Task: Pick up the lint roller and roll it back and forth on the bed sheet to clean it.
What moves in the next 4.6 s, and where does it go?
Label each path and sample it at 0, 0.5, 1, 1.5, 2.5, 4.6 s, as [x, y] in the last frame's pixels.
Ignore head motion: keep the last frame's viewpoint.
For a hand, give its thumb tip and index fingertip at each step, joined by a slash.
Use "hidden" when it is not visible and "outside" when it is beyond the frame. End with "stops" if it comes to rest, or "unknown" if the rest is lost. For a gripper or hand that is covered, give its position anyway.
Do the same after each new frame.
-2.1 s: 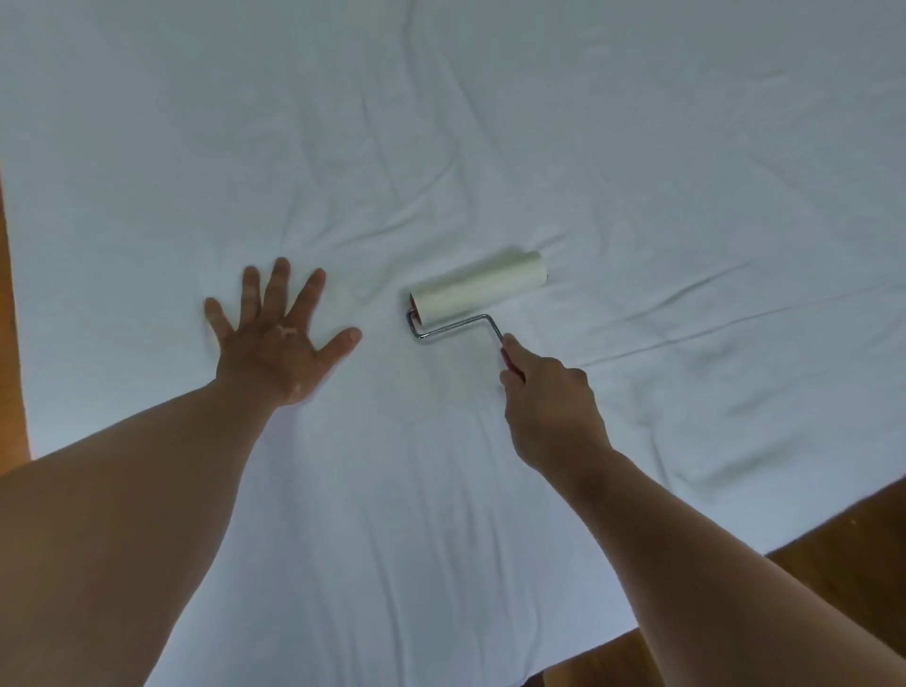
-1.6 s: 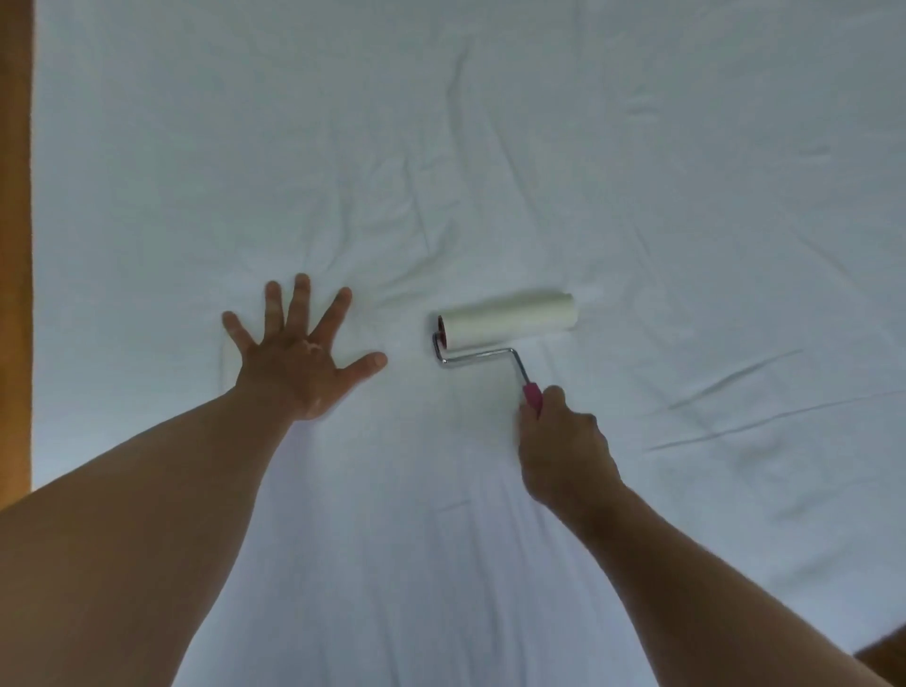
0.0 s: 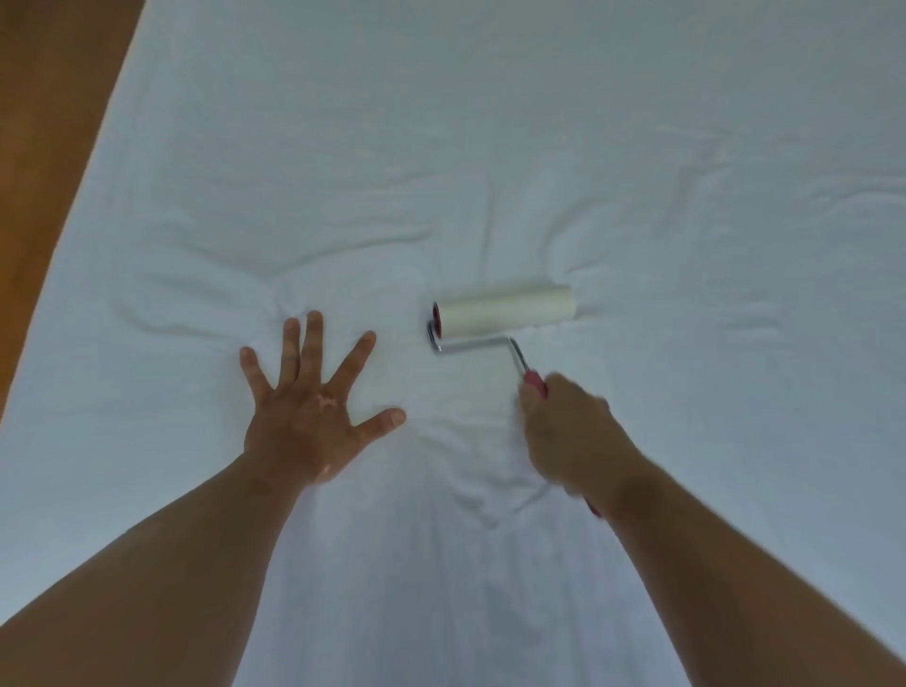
lint roller with pink handle: [504, 313] [487, 241] [552, 280] [385, 219] [378, 402] outside
left hand: [397, 404]/[362, 328] [393, 399]/[360, 327] [397, 398]/[363, 326] [273, 399]/[240, 327] [267, 397]/[241, 325] outside/[234, 643]
right hand: [535, 378]/[531, 394] [517, 315]/[508, 309] [572, 360]/[563, 356] [422, 268]/[414, 297] [396, 482]/[391, 551] outside

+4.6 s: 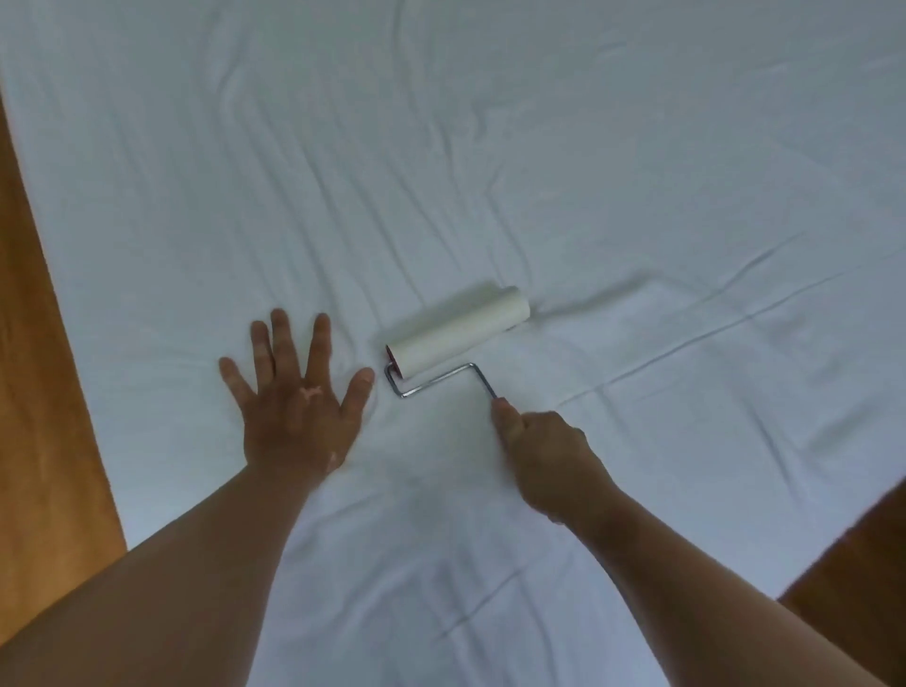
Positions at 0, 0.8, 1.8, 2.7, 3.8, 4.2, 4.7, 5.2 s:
lint roller with pink handle: [459, 334] [517, 447] [602, 427] [530, 559] [272, 406] [301, 456] [271, 365] [159, 76]
left hand: [358, 369]/[313, 321] [385, 436]/[345, 379] [435, 579]/[386, 507] [368, 630]/[345, 546] [179, 542]/[165, 460] [154, 522]/[172, 455] [119, 308]/[111, 253] [86, 218]/[80, 166]
right hand: [531, 392]/[507, 411] [599, 579]/[590, 529] [664, 495]/[663, 528] outside/[606, 622] [309, 481]/[343, 532] [312, 550]/[343, 611] [272, 421]/[270, 489] [195, 135]/[187, 150]

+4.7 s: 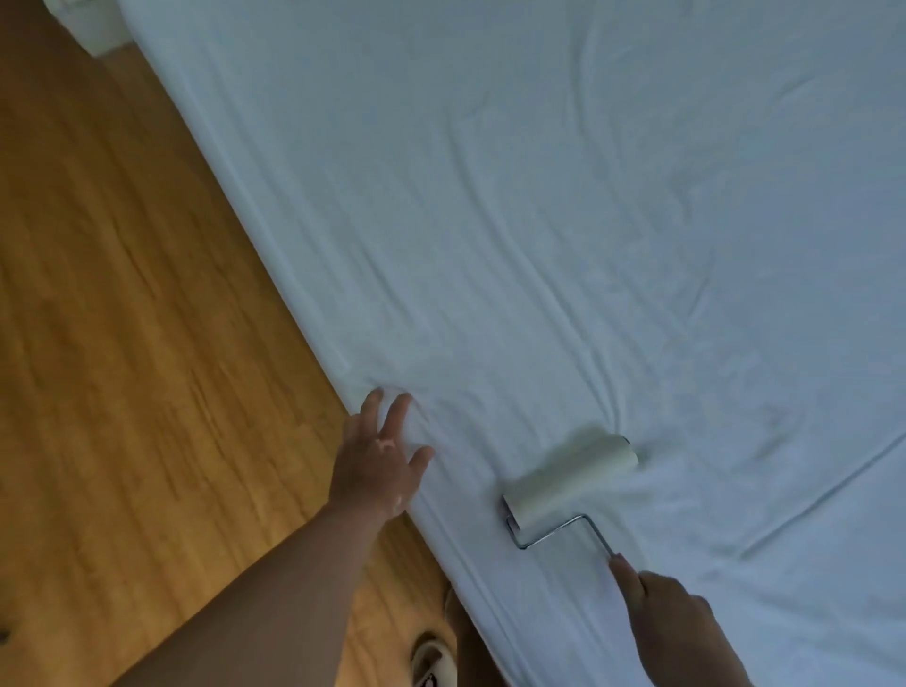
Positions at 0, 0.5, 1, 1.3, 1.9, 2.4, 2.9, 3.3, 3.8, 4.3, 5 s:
lint roller with pink handle: [571, 480] [422, 231] [458, 315] [411, 245] [345, 200] outside outside outside outside outside outside
left hand: [429, 440]/[404, 389] [380, 362]/[354, 311] [358, 348]/[354, 303] [356, 366]/[349, 325] [170, 283]/[191, 293] outside outside outside outside outside outside
right hand: [611, 543]/[612, 593] [458, 278]/[460, 297] [498, 393]/[504, 379] [456, 298]/[445, 276] [385, 259]/[410, 306] outside outside outside outside outside outside

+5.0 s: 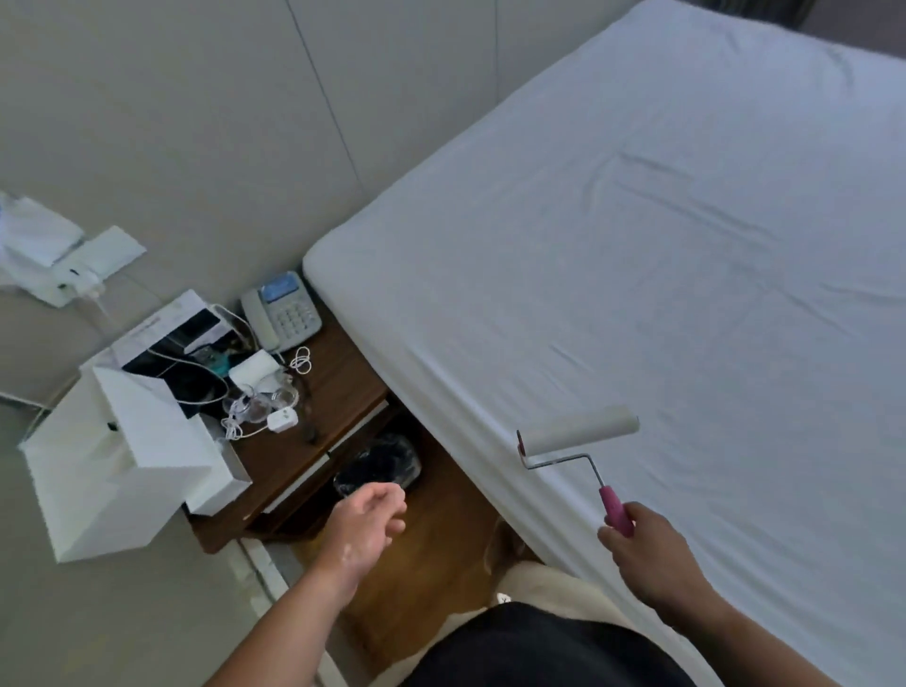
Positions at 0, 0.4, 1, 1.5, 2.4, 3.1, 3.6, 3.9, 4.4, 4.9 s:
lint roller with pink handle: [579, 431] [560, 264] [549, 178] [552, 106] [551, 87] [527, 103] [485, 136] [488, 135] [453, 158] [412, 196]
left hand: [396, 489]/[406, 494] [420, 322]/[424, 330] [463, 184]/[457, 172] [480, 192]/[475, 188] [525, 95]/[520, 105] [506, 108]/[509, 110] [456, 147]/[463, 146] [457, 151]/[462, 154] [417, 179]/[428, 174] [364, 214]/[374, 215]
right hand: [606, 533]/[610, 543] [575, 330]/[578, 338] [542, 225]/[547, 202] [533, 140]/[536, 137] [565, 170]/[575, 165] [564, 175]/[574, 169] [563, 176]/[575, 170] [563, 177]/[575, 170] [519, 182]/[541, 173] [489, 191]/[512, 183]

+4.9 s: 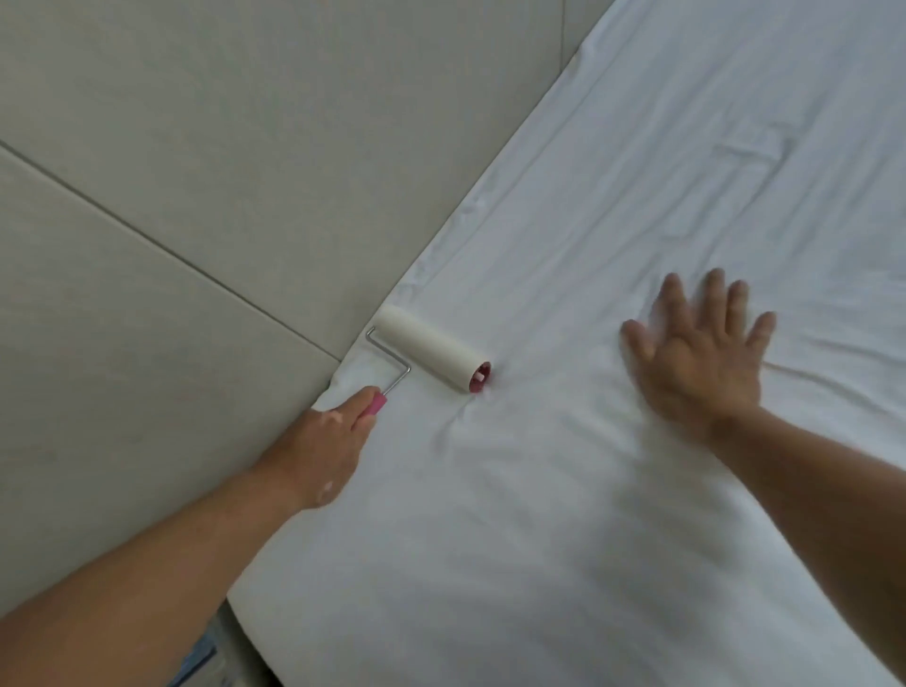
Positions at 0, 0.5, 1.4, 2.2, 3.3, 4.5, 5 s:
lint roller with pink handle: [433, 348] [331, 515] [629, 321] [804, 97] [653, 295] [487, 667] [462, 680]
left hand: [331, 443]/[355, 410] [217, 632]/[260, 571] [560, 380]/[561, 366] [721, 158]/[723, 153] [570, 389]/[583, 362] outside outside
right hand: [638, 324]/[684, 282] [609, 363]/[657, 313] [781, 367]/[817, 311] [820, 335]/[866, 290] [811, 442]/[877, 398] [813, 586]/[877, 520] outside

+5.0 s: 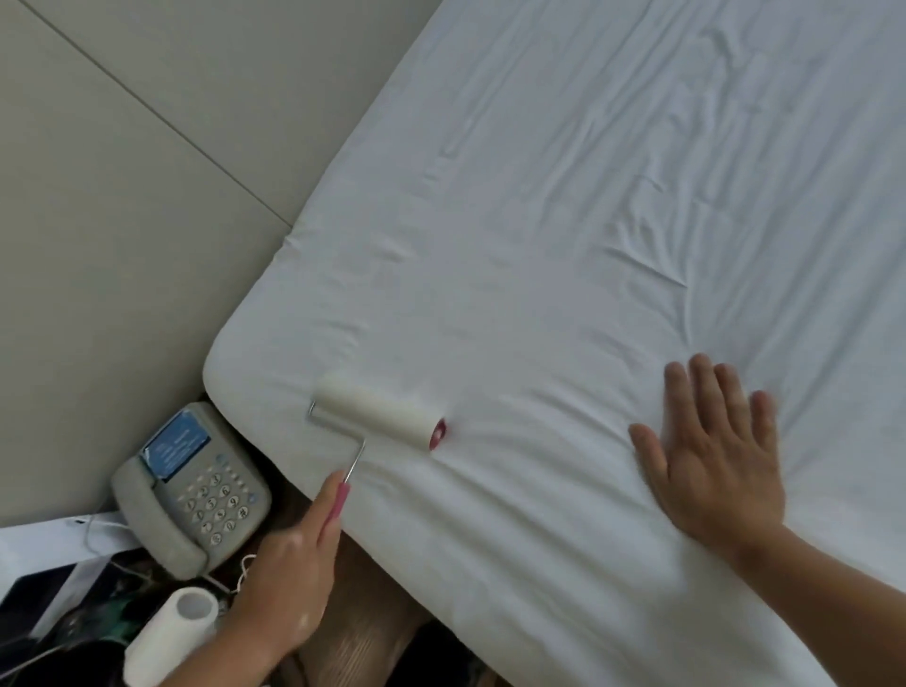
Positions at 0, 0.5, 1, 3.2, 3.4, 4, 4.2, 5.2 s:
lint roller with pink handle: [381, 412] [385, 419] [621, 179] [625, 182] [592, 256] [571, 335] [484, 496] [619, 380]
left hand: [353, 533]/[369, 486] [350, 552]/[372, 488] [563, 257]/[563, 224] [573, 261]/[576, 228] [525, 363]/[540, 320] [519, 422]/[526, 380] [425, 655]/[460, 579] [560, 534]/[558, 487]
right hand: [643, 426]/[686, 369] [644, 433]/[687, 377] [749, 267]/[790, 224] [729, 324]/[793, 287] [728, 343]/[788, 300] [723, 377]/[786, 327] [738, 420]/[794, 367] [664, 567]/[605, 568]

